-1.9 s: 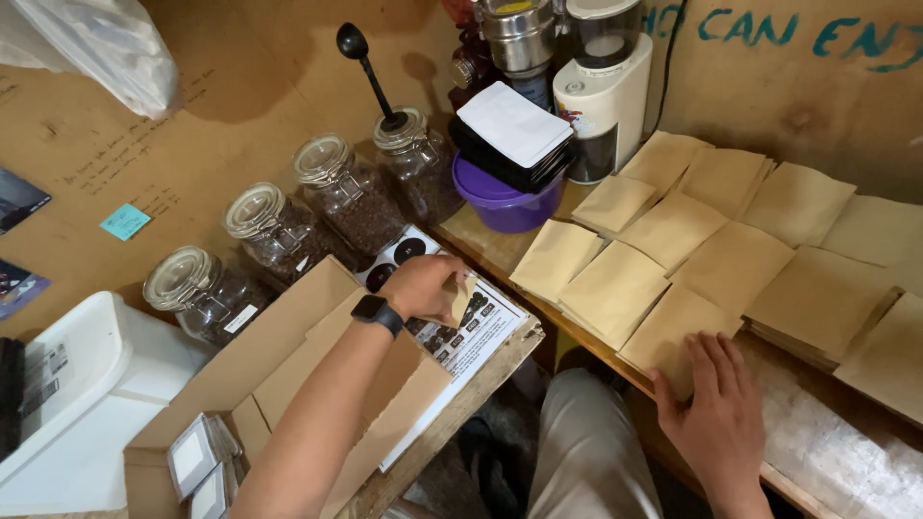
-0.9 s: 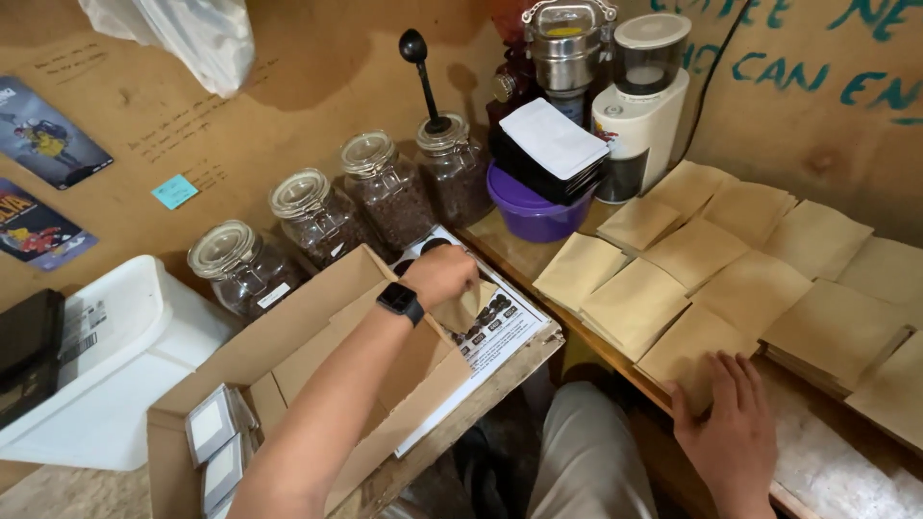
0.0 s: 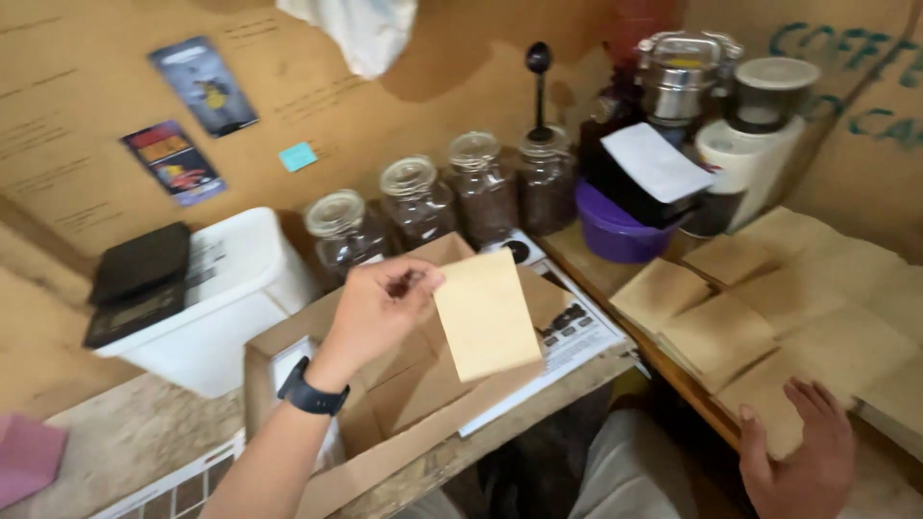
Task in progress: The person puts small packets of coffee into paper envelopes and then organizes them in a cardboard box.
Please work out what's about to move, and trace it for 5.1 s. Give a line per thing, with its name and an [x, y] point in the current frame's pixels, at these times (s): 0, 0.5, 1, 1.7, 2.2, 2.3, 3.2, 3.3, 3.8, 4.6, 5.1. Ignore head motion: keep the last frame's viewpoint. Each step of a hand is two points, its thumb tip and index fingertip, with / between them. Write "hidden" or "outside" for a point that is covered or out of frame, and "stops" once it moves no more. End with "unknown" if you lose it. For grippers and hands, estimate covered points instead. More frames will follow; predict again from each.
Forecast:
brown paper envelope: [486, 314] [383, 427] [270, 324] [229, 324] [216, 330] [220, 335] [229, 372] [224, 369] [198, 369] [237, 365] [230, 366]
left hand: [439, 277]/[442, 281] [365, 368]/[370, 370] [284, 361]/[276, 364] [244, 355]/[228, 377] [247, 355]/[237, 369] [241, 360]/[233, 375] [197, 347]/[201, 317] [197, 345]/[205, 319] [164, 346]/[195, 327] [173, 351]/[201, 313] [173, 358]/[181, 308]
right hand: [748, 410]/[793, 389] [412, 394]/[402, 388] [317, 396]/[319, 345] [289, 367]/[285, 344] [295, 363]/[271, 344] [283, 373]/[270, 346] [274, 374]/[275, 380] [252, 385]/[262, 385] [212, 383]/[204, 389] [294, 386]/[297, 383] [272, 400]/[282, 396]

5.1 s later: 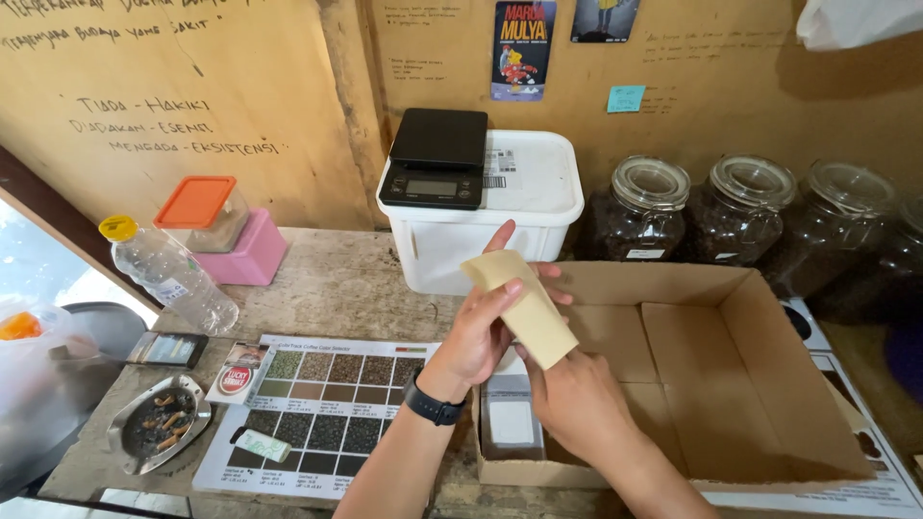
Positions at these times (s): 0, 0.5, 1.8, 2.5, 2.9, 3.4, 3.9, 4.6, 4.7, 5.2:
brown paper envelope: [522, 306] [499, 283] [478, 269] [493, 281] [516, 292] [538, 296] [522, 296] [517, 299] [517, 301] [527, 310]
white coffee packet: hidden hidden [552, 319] [572, 311] [585, 315] [605, 311] [574, 351] [563, 343] [560, 344] hidden
left hand: [522, 284]/[512, 222] [492, 247]/[488, 223] [443, 239]/[482, 243] [510, 283]/[452, 217] [547, 326]/[477, 218] [564, 351]/[498, 224] [497, 278]/[504, 227] [504, 274]/[508, 245] [507, 276]/[513, 246] [519, 289]/[526, 252]
right hand: [528, 357]/[531, 355] [520, 363]/[515, 332] [582, 305]/[570, 309] [594, 308]/[578, 313] [590, 313]/[580, 313] [596, 310]/[582, 309] [591, 348]/[575, 333] [576, 341]/[573, 331] [573, 343]/[569, 328] [553, 350]/[557, 321]

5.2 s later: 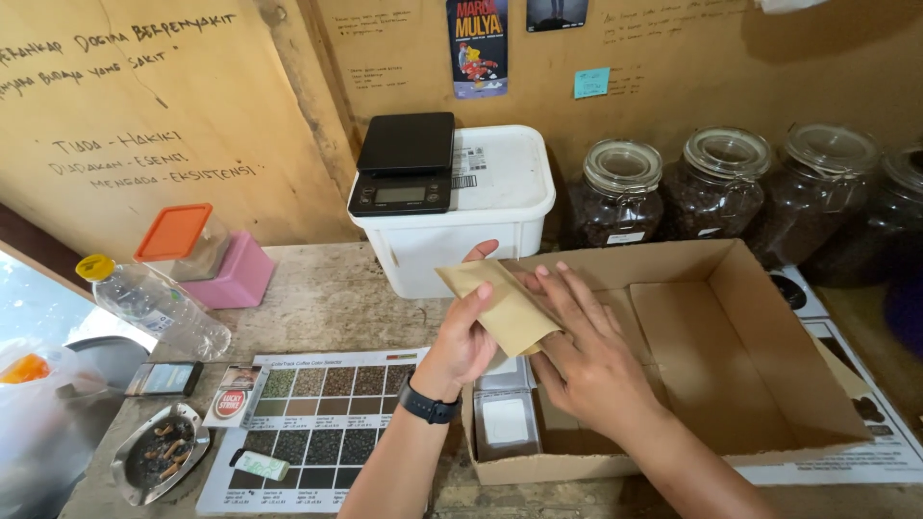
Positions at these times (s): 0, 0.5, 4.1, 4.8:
brown paper envelope: [500, 306] [558, 301] outside hidden
brown paper envelope: [845, 375] [845, 375] outside [707, 405]
left hand: [489, 286]/[497, 247] [538, 315]/[542, 297] [480, 402]/[475, 403] [685, 415]/[652, 424]
right hand: [530, 343]/[531, 314] [609, 324]/[589, 304] outside [782, 414]/[770, 388]

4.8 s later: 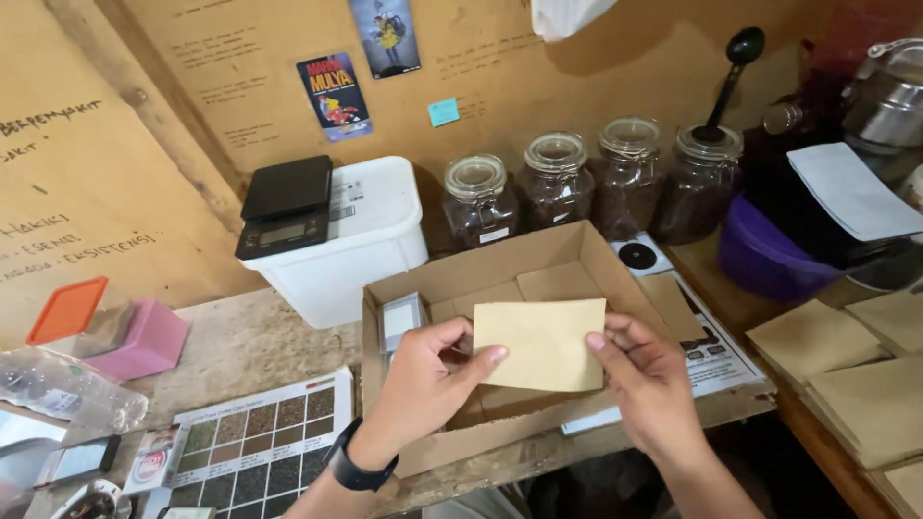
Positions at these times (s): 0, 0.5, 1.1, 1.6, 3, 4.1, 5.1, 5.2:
brown paper envelope: [538, 345] [463, 303] [411, 265] [359, 264] [396, 284] [306, 223] [276, 222] [275, 224]
white coffee packet: [408, 364] [408, 364] [408, 364] [408, 364] [408, 364] [408, 364] [396, 365] [391, 351]
left hand: [503, 350]/[487, 366] [447, 314]/[432, 324] [415, 315]/[402, 320] [393, 307]/[377, 312] [367, 254]/[377, 202] [273, 214]/[280, 179] [225, 214]/[257, 178] [220, 214]/[255, 180]
right hand: [595, 339]/[588, 321] [496, 331]/[501, 309] [450, 341]/[458, 309] [430, 281]/[428, 289] [460, 334]/[452, 351] [412, 326]/[395, 313] [422, 363]/[415, 369] [400, 347]/[404, 349]

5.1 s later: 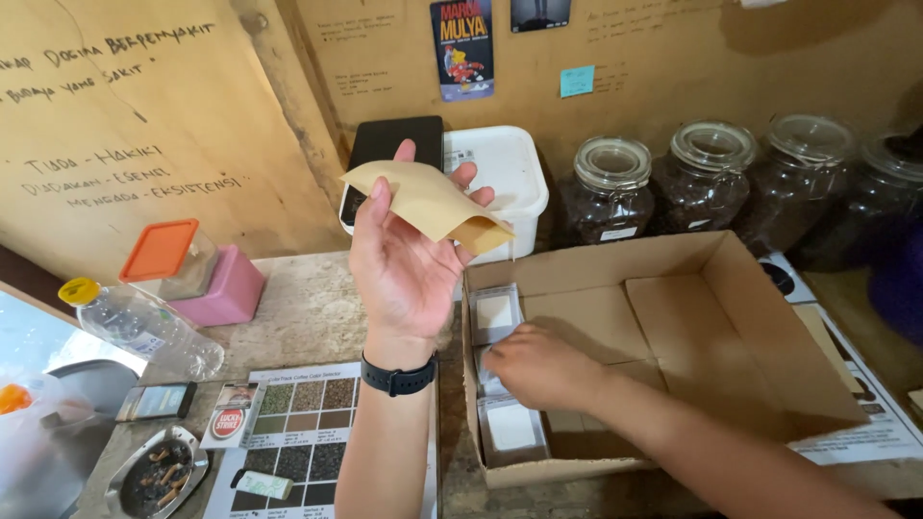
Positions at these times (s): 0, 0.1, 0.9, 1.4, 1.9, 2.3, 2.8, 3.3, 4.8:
brown paper envelope: [430, 203] [427, 205] [464, 221] [530, 260] [556, 269] [585, 280] [610, 260] [560, 275] [681, 383]
white coffee packet: [493, 369] [497, 356] [603, 301] [619, 298] [636, 307] [649, 323] [694, 300] [618, 326] hidden
left hand: [381, 188]/[410, 145] [375, 186]/[407, 146] [463, 233]/[406, 136] [548, 308]/[486, 165] [579, 322]/[520, 186] [611, 336]/[560, 195] [565, 245]/[528, 187] [540, 233]/[550, 220] [671, 351]/[686, 308]
right hand: [522, 371]/[514, 377] [508, 353]/[511, 356] [621, 292]/[594, 268] [620, 305]/[605, 271] [624, 306]/[617, 283] [640, 301]/[621, 288] [688, 304]/[667, 272] [641, 323]/[632, 317] [777, 446]/[738, 395]

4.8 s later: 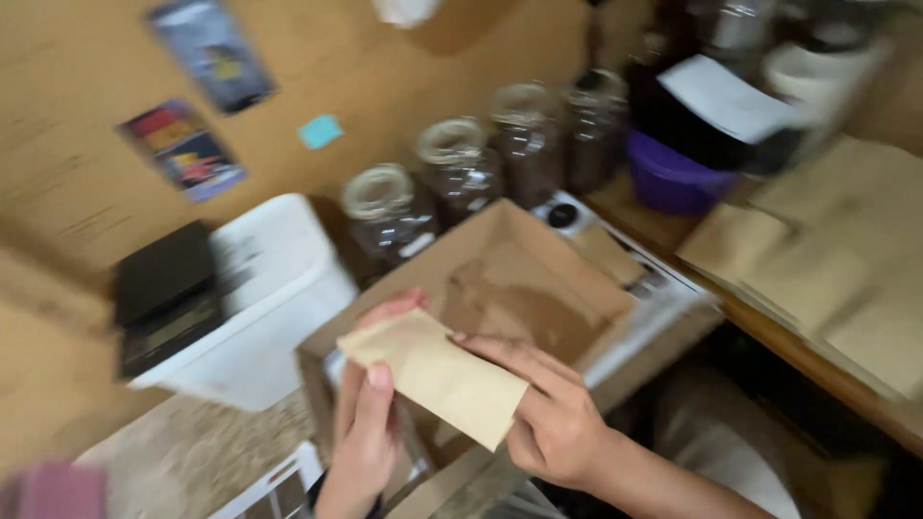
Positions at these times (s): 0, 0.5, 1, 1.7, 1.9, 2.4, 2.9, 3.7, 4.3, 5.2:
brown paper envelope: [436, 375] [606, 451] [770, 396] outside outside outside outside outside outside hidden
brown paper envelope: [609, 255] [609, 255] [609, 255] [609, 255] [609, 255] [609, 262] [653, 259] [721, 353] [657, 438] [365, 389]
right hand: [509, 390]/[473, 363] [705, 465]/[736, 401] [858, 435]/[847, 411] outside outside outside outside outside [687, 423]/[675, 404] [435, 450]/[430, 416]

